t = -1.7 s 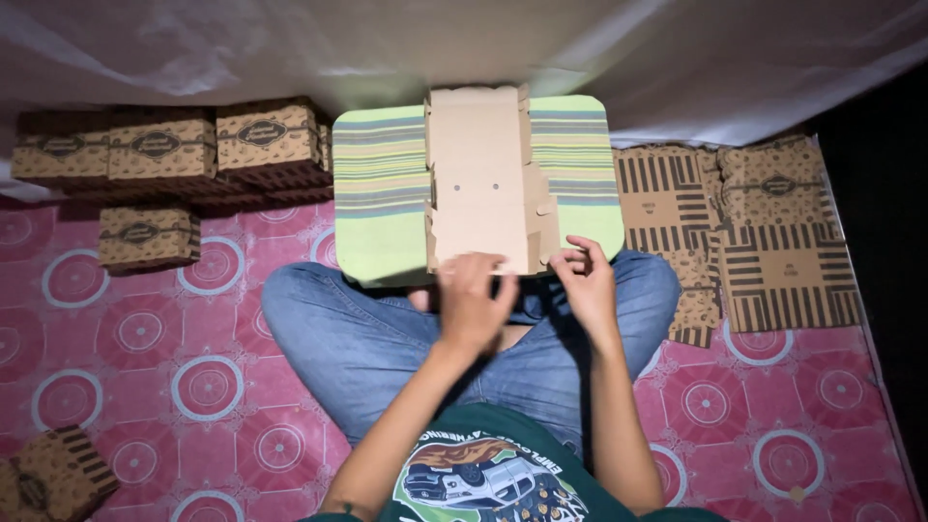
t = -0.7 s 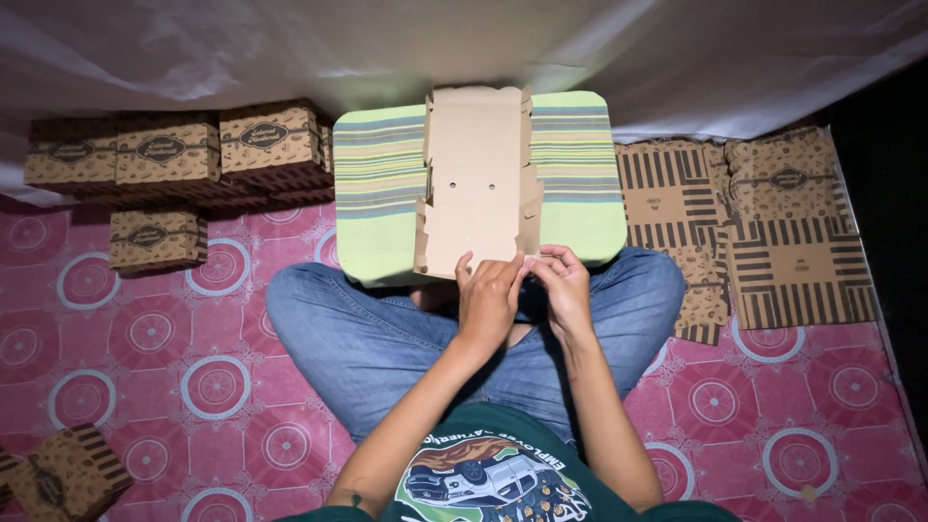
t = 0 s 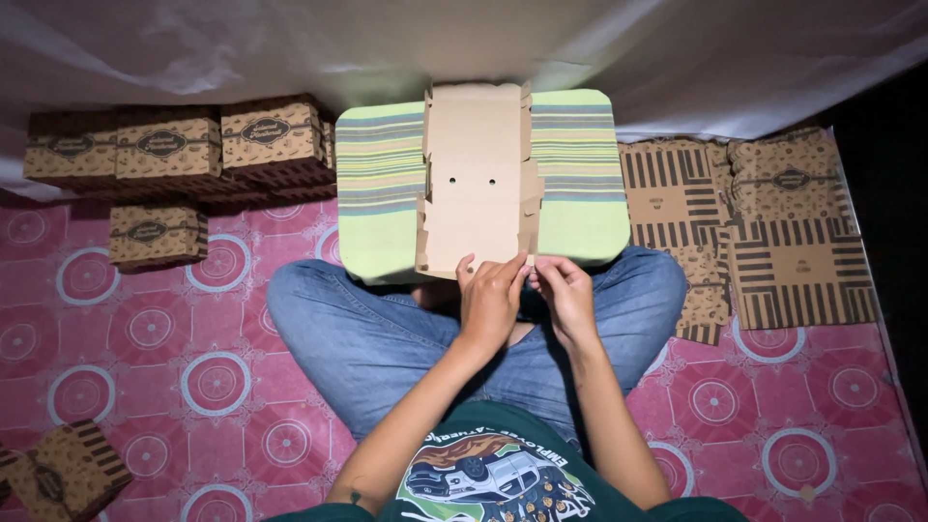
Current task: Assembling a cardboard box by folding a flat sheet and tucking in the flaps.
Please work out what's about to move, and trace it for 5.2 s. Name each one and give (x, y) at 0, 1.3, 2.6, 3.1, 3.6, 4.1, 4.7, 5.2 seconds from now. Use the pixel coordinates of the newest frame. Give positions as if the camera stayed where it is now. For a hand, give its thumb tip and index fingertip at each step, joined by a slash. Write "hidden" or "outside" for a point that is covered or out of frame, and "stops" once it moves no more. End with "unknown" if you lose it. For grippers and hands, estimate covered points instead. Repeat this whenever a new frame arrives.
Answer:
brown cardboard box blank: (477, 183) (478, 189) (486, 206) (489, 207) (472, 215) (474, 208) (481, 213) (484, 213)
left hand: (527, 272)/(525, 254) (446, 213)/(439, 176) (481, 208)/(488, 196) (472, 205)/(465, 204) (421, 240)/(432, 206) (426, 245)/(426, 200) (428, 229)/(414, 200) (431, 227)/(420, 202)
right hand: (539, 264)/(535, 261) (519, 220)/(523, 174) (523, 207)/(522, 197) (525, 207)/(523, 201) (482, 216)/(479, 212) (429, 224)/(427, 223) (443, 222)/(440, 220) (447, 222)/(442, 220)

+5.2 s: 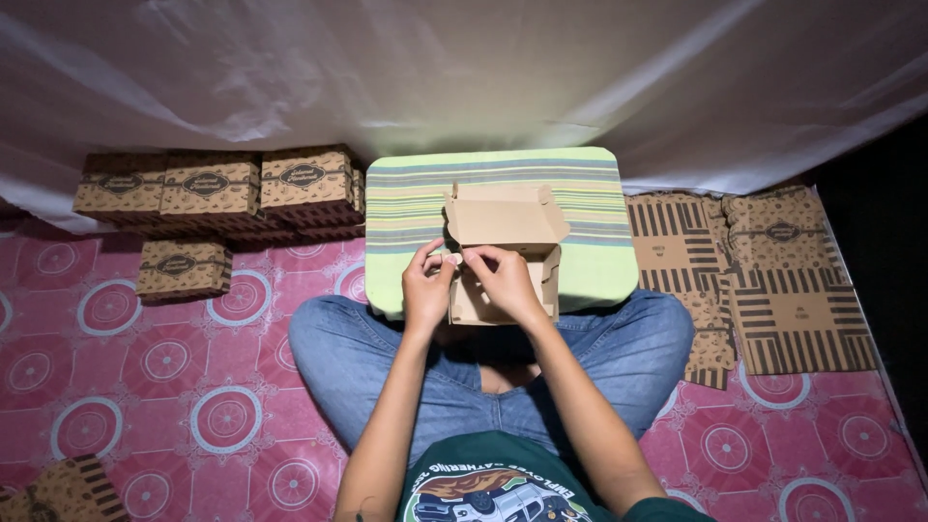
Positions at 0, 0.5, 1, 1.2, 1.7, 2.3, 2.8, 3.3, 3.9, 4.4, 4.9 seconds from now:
left hand: (453, 262)/(442, 239) (452, 266)/(444, 250) (453, 259)/(445, 249) (456, 268)/(449, 255) (476, 256)/(453, 241) (543, 252)/(543, 250) (543, 262)/(546, 251) (546, 264)/(550, 251) (540, 274)/(549, 258) (439, 215)/(425, 209) (457, 203)/(455, 184)
right hand: (469, 259)/(464, 257) (457, 270)/(460, 257) (458, 267)/(460, 262) (465, 265)/(462, 263) (553, 268)/(562, 258) (564, 256)/(560, 254) (560, 255)/(557, 255) (553, 256)/(550, 255) (550, 267)/(549, 261) (564, 221)/(564, 215) (500, 186)/(506, 179)

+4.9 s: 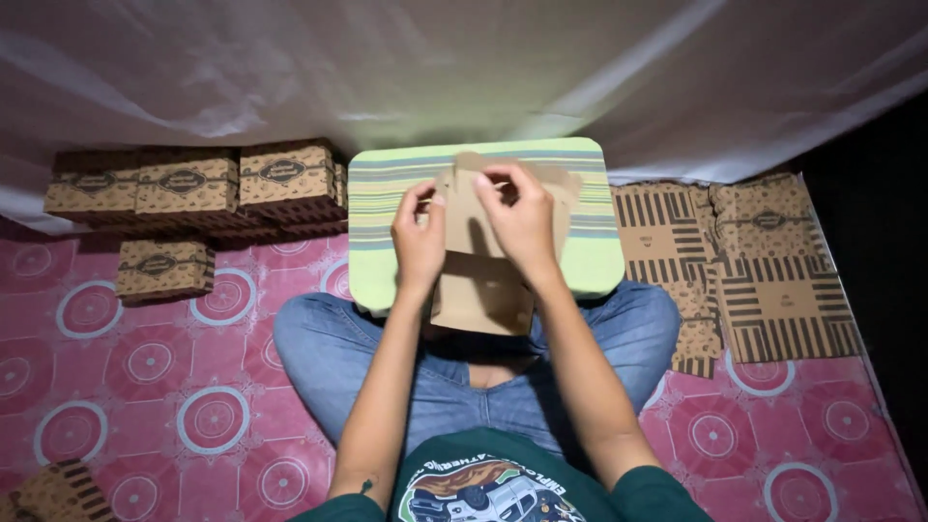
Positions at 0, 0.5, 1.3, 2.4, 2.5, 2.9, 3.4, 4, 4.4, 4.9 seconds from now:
brown cardboard box blank: (487, 254) (492, 267) (492, 274) (494, 278) (495, 278) (494, 280) (494, 280) (497, 282) (499, 281) (474, 280)
left hand: (439, 198)/(437, 179) (452, 211)/(453, 196) (458, 216)/(459, 214) (464, 220)/(465, 218) (463, 221)/(467, 219) (464, 227)/(468, 221) (473, 236)/(458, 214) (463, 228)/(464, 213) (458, 225)/(460, 210) (413, 216)/(412, 206)
right hand: (480, 180)/(486, 173) (473, 207)/(473, 201) (466, 229)/(466, 223) (469, 232)/(472, 227) (468, 233)/(473, 226) (470, 233)/(475, 220) (478, 234)/(480, 225) (471, 232)/(472, 230) (466, 228)/(469, 228) (514, 244)/(503, 230)

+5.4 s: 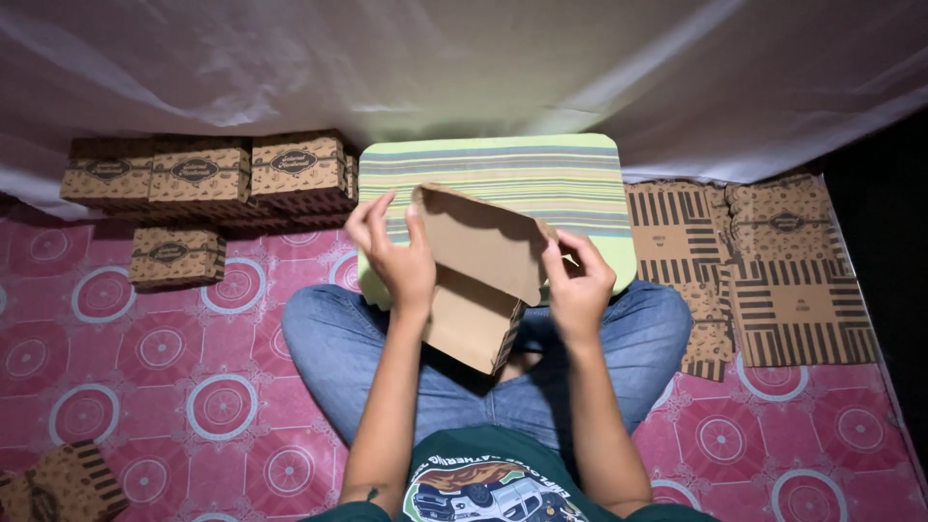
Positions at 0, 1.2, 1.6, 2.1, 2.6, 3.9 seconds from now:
brown cardboard box blank: (477, 278) (459, 297) (459, 298) (461, 297) (460, 297) (473, 294)
left hand: (412, 209)/(397, 198) (487, 265)/(486, 257) (493, 265)/(494, 252) (504, 265)/(498, 252) (492, 261)/(491, 246) (517, 284)/(524, 253)
right hand: (549, 242)/(551, 232) (504, 258)/(501, 255) (503, 256)/(503, 254) (507, 258)/(505, 253) (503, 263)/(503, 254) (539, 247)/(543, 235)

